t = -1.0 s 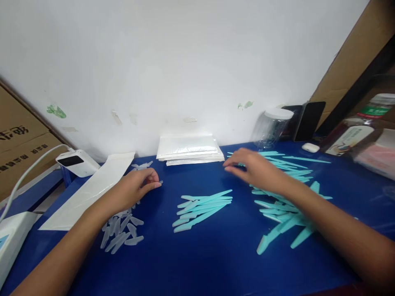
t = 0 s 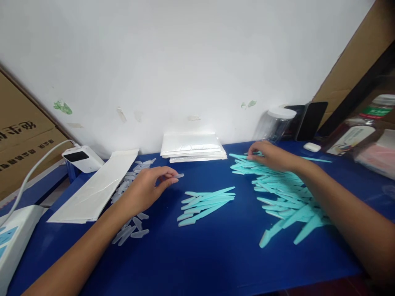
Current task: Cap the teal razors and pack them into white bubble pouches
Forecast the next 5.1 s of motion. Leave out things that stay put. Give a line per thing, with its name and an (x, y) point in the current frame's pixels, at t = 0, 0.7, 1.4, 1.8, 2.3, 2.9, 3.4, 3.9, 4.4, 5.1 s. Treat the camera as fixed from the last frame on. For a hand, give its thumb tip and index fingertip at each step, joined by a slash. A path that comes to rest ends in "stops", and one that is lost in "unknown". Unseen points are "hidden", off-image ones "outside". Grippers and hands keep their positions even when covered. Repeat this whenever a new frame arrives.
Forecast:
teal razor: (248, 157) (214, 180) (212, 186) (212, 188) (212, 188) (212, 188) (212, 188) (212, 188) (212, 188) hidden
translucent razor cap: (180, 176) (190, 184) (195, 188) (195, 189) (195, 189) (195, 189) (195, 189) (195, 189) hidden hidden
teal razor: hidden (260, 152) (260, 152) (260, 152) (262, 156) (263, 159) (241, 153) (215, 175) (213, 177) (214, 179)
translucent razor cap: hidden hidden hidden hidden (145, 171) (153, 175) (171, 176) (186, 178) (187, 178) (191, 182)
left hand: (179, 178)/(180, 178) (192, 186)/(192, 186) (174, 175)/(172, 176) (144, 173)/(144, 170) (144, 172)/(147, 172) (155, 175)/(153, 177) (172, 177)/(170, 180) (187, 181)/(188, 183) (187, 181)/(188, 180) (191, 186)/(193, 185)
right hand: (244, 156)/(249, 158) (217, 181)/(218, 183) (214, 184)/(210, 186) (261, 143)/(256, 145) (262, 154)/(262, 156) (266, 160)/(266, 162) (241, 154)/(245, 156) (219, 175)/(218, 178) (218, 178)/(216, 179) (217, 180)/(215, 182)

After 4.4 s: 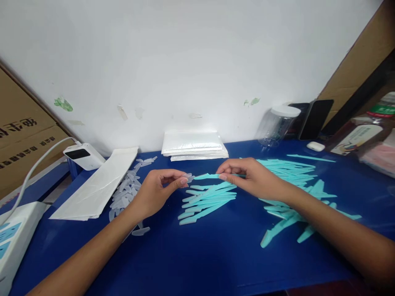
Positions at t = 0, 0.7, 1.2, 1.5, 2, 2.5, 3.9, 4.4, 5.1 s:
teal razor: (215, 176) (215, 178) (214, 185) (213, 174) (214, 175) (213, 180) (212, 187) stops
translucent razor cap: (188, 177) (192, 180) (195, 184) (191, 177) (197, 174) (192, 181) (191, 189) stops
teal razor: hidden hidden hidden hidden hidden hidden (278, 151) (287, 155) (235, 157)
teal razor: (310, 158) (310, 158) (310, 158) (310, 158) (310, 158) (310, 158) hidden hidden (245, 154)
translucent razor cap: hidden hidden hidden hidden hidden hidden hidden (148, 161) (171, 168)
left hand: (188, 180)/(189, 178) (192, 184)/(194, 183) (192, 185)/(197, 180) (180, 184)/(193, 181) (192, 193)/(200, 189) (195, 192)/(201, 189) (155, 168)/(154, 172) (152, 162)/(149, 163) (169, 173)/(171, 175)
right hand: (219, 178)/(218, 178) (219, 179)/(217, 181) (213, 185)/(212, 188) (216, 174)/(217, 179) (215, 174)/(215, 179) (214, 177)/(213, 184) (277, 152)/(281, 154) (287, 165)/(293, 164) (237, 159)/(241, 160)

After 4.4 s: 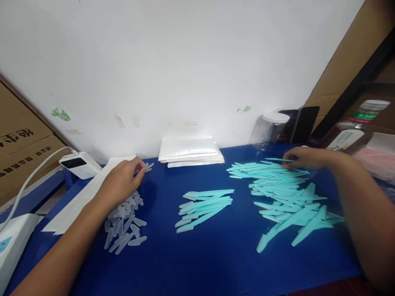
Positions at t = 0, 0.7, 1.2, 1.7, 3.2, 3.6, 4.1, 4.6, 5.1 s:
teal razor: (281, 160) (231, 163) (217, 177) (215, 180) (212, 194) (208, 194) hidden hidden hidden
teal razor: hidden (239, 161) (225, 171) (224, 174) (221, 184) (219, 180) (210, 188) (210, 187) (208, 194)
translucent razor cap: (145, 169) (168, 176) (178, 180) (178, 183) (193, 195) (189, 196) hidden hidden hidden
translucent razor cap: hidden hidden hidden hidden hidden (185, 184) (192, 188) (190, 187) (199, 194)
left hand: (149, 170)/(147, 171) (167, 181)/(169, 182) (176, 188)/(180, 183) (180, 187)/(183, 181) (192, 197)/(191, 186) (187, 185)/(184, 179) (191, 187)/(189, 182) (189, 187)/(190, 184) (197, 195)/(199, 194)
right hand: (281, 170)/(287, 168) (232, 165)/(236, 166) (220, 181)/(225, 182) (217, 184)/(221, 185) (212, 196)/(214, 195) (211, 190)/(212, 189) (213, 191)/(210, 196) (216, 190)/(216, 199) (211, 198)/(208, 204)

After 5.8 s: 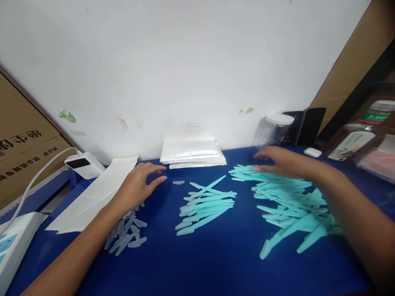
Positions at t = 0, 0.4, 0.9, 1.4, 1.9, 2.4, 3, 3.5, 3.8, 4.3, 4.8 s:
translucent razor cap: (178, 183) (180, 185) (181, 182) (185, 187) (188, 189) (194, 192) (186, 187) (184, 196) (184, 196) (184, 196) hidden
teal razor: hidden (257, 171) (238, 167) (217, 182) (214, 189) (212, 192) (205, 183) (200, 188) (200, 188) (200, 188) hidden
teal razor: hidden hidden (245, 164) (231, 172) (231, 174) (227, 176) (232, 167) (231, 166) (228, 166) (229, 167) (220, 178)
translucent razor cap: hidden hidden hidden hidden hidden hidden (145, 169) (146, 169) (157, 175) (171, 181) (181, 186)
left hand: (168, 179)/(168, 171) (176, 185)/(177, 187) (178, 187)/(176, 191) (182, 191)/(186, 192) (183, 190)/(185, 193) (189, 201)/(198, 200) (182, 189)/(186, 186) (150, 172)/(150, 164) (155, 176)/(158, 175) (173, 183)/(173, 178) (181, 185)/(183, 173)
right hand: (253, 168)/(253, 160) (260, 177)/(261, 173) (239, 171)/(243, 174) (218, 185)/(226, 192) (216, 190)/(228, 198) (213, 195)/(222, 201) (223, 170)/(223, 177) (231, 169)/(230, 177) (231, 169)/(228, 175) (230, 170)/(229, 178) (220, 180)/(220, 185)

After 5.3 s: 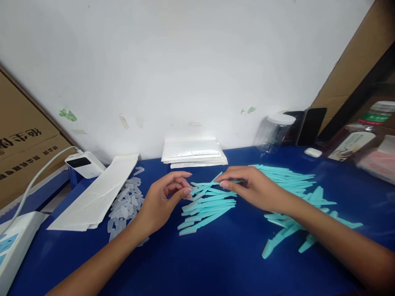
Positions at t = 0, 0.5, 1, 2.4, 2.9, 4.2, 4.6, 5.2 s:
teal razor: (216, 183) (216, 187) (216, 189) (212, 193) (212, 193) hidden hidden hidden
teal razor: hidden hidden hidden hidden (258, 168) (216, 175) (214, 174) (210, 179)
translucent razor cap: hidden hidden hidden (142, 198) (166, 186) (188, 180) (189, 179) (190, 183)
left hand: (191, 189)/(191, 177) (192, 189)/(191, 177) (194, 190)/(192, 179) (147, 202)/(145, 198) (170, 185)/(163, 189) (186, 183)/(187, 177) (185, 180)/(186, 176) (188, 183)/(189, 179)
right hand: (220, 184)/(213, 185) (220, 191)/(210, 186) (220, 193)/(209, 188) (249, 155)/(248, 157) (258, 170)/(255, 168) (228, 176)/(231, 177) (228, 172)/(232, 173) (226, 177)/(226, 177)

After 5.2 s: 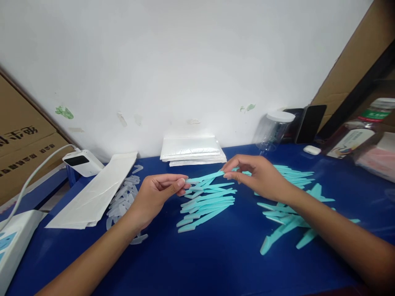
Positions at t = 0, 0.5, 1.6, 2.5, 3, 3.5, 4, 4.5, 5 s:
teal razor: (209, 177) (209, 181) (210, 185) (209, 185) (210, 187) hidden hidden hidden hidden
translucent razor cap: (189, 181) (191, 185) (194, 189) (193, 189) (192, 190) hidden hidden hidden hidden
white bubble pouch: (95, 191) (95, 191) (95, 191) (95, 191) (95, 191) (105, 179) (112, 169) (150, 178) (158, 177)
bunch of capped teal razors: hidden hidden hidden hidden hidden (210, 188) (209, 187) (209, 180) (217, 166)
left hand: (186, 181)/(187, 177) (190, 185)/(191, 182) (191, 191)/(192, 189) (190, 189)/(192, 186) (183, 184)/(185, 180) unknown
right hand: (225, 174)/(225, 175) (222, 181)/(221, 183) (223, 183)/(220, 186) (223, 184)/(221, 186) (222, 185)/(221, 187) (222, 188)/(219, 187) (221, 187)/(222, 189) (225, 176)/(223, 179) (227, 159)/(226, 164)

